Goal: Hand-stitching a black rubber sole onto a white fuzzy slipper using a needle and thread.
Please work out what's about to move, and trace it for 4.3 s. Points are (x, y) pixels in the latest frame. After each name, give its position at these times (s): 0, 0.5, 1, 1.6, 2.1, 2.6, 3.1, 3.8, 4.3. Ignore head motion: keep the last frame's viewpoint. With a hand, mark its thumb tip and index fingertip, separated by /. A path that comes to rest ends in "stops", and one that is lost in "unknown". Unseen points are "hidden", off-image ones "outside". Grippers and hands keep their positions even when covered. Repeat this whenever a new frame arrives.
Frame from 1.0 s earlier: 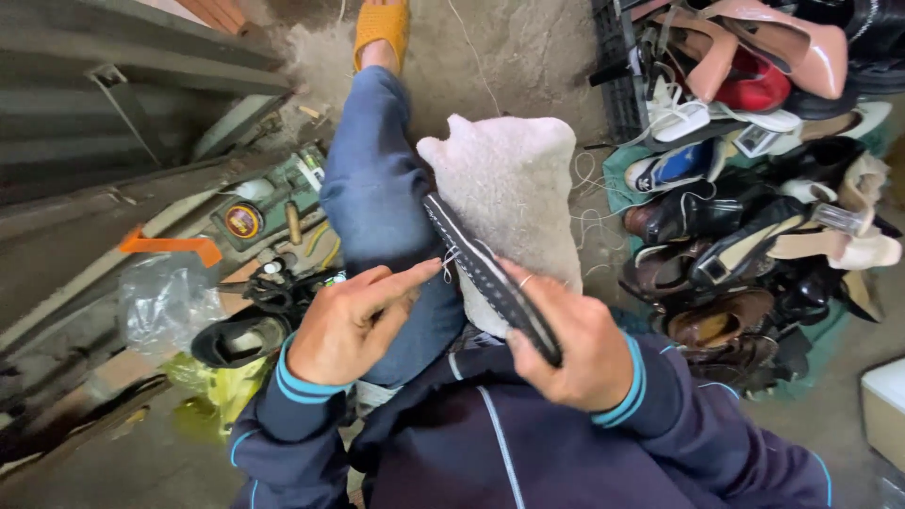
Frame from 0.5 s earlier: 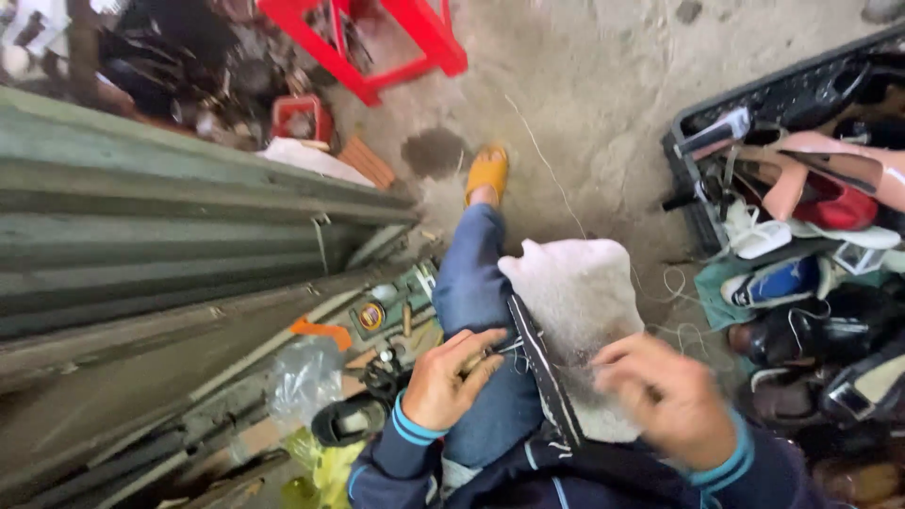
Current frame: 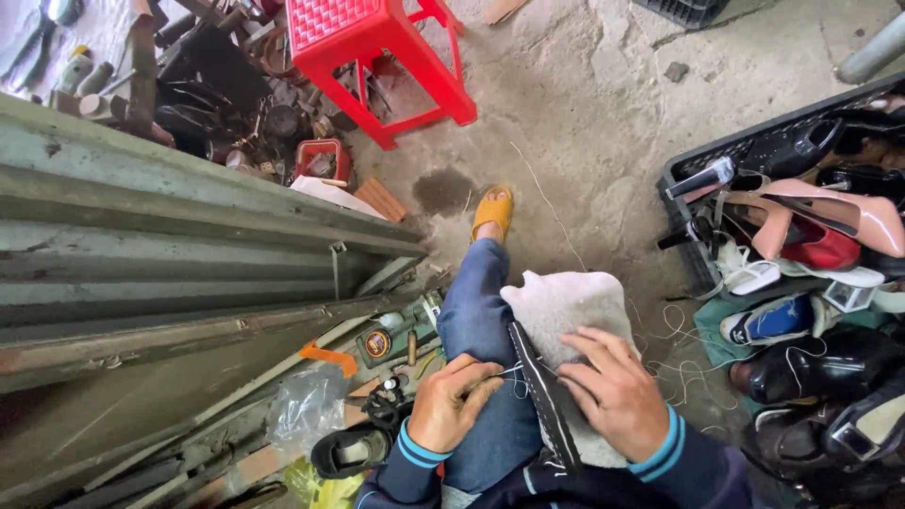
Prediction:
black rubber sole with white stitching: (544, 399) (545, 400) (545, 401) (522, 407) (547, 399) (575, 374) (569, 366) stops
stitching awl needle: (495, 375) (495, 377) (497, 377) (447, 399) (496, 398) (511, 407) (508, 398) (510, 391) (497, 376)
white thread: (518, 376) (543, 361) (546, 365) (530, 373) (525, 387) (544, 374) (548, 369) (540, 372) (523, 357)
left hand: (500, 381)/(501, 371) (499, 385)/(502, 374) (497, 383)/(503, 373) (464, 403)/(427, 401) (517, 385)/(523, 380) (530, 408)/(526, 419) (538, 388)/(528, 385) (536, 397)/(540, 393) (513, 363)/(513, 363)
right hand: (564, 378)/(562, 372) (558, 367)/(547, 353) (562, 376)/(547, 342) (564, 386)/(548, 368) (560, 482)/(558, 425) (591, 412)/(583, 362) (597, 396)/(586, 377) (582, 402)/(579, 389) (583, 400)/(582, 385)

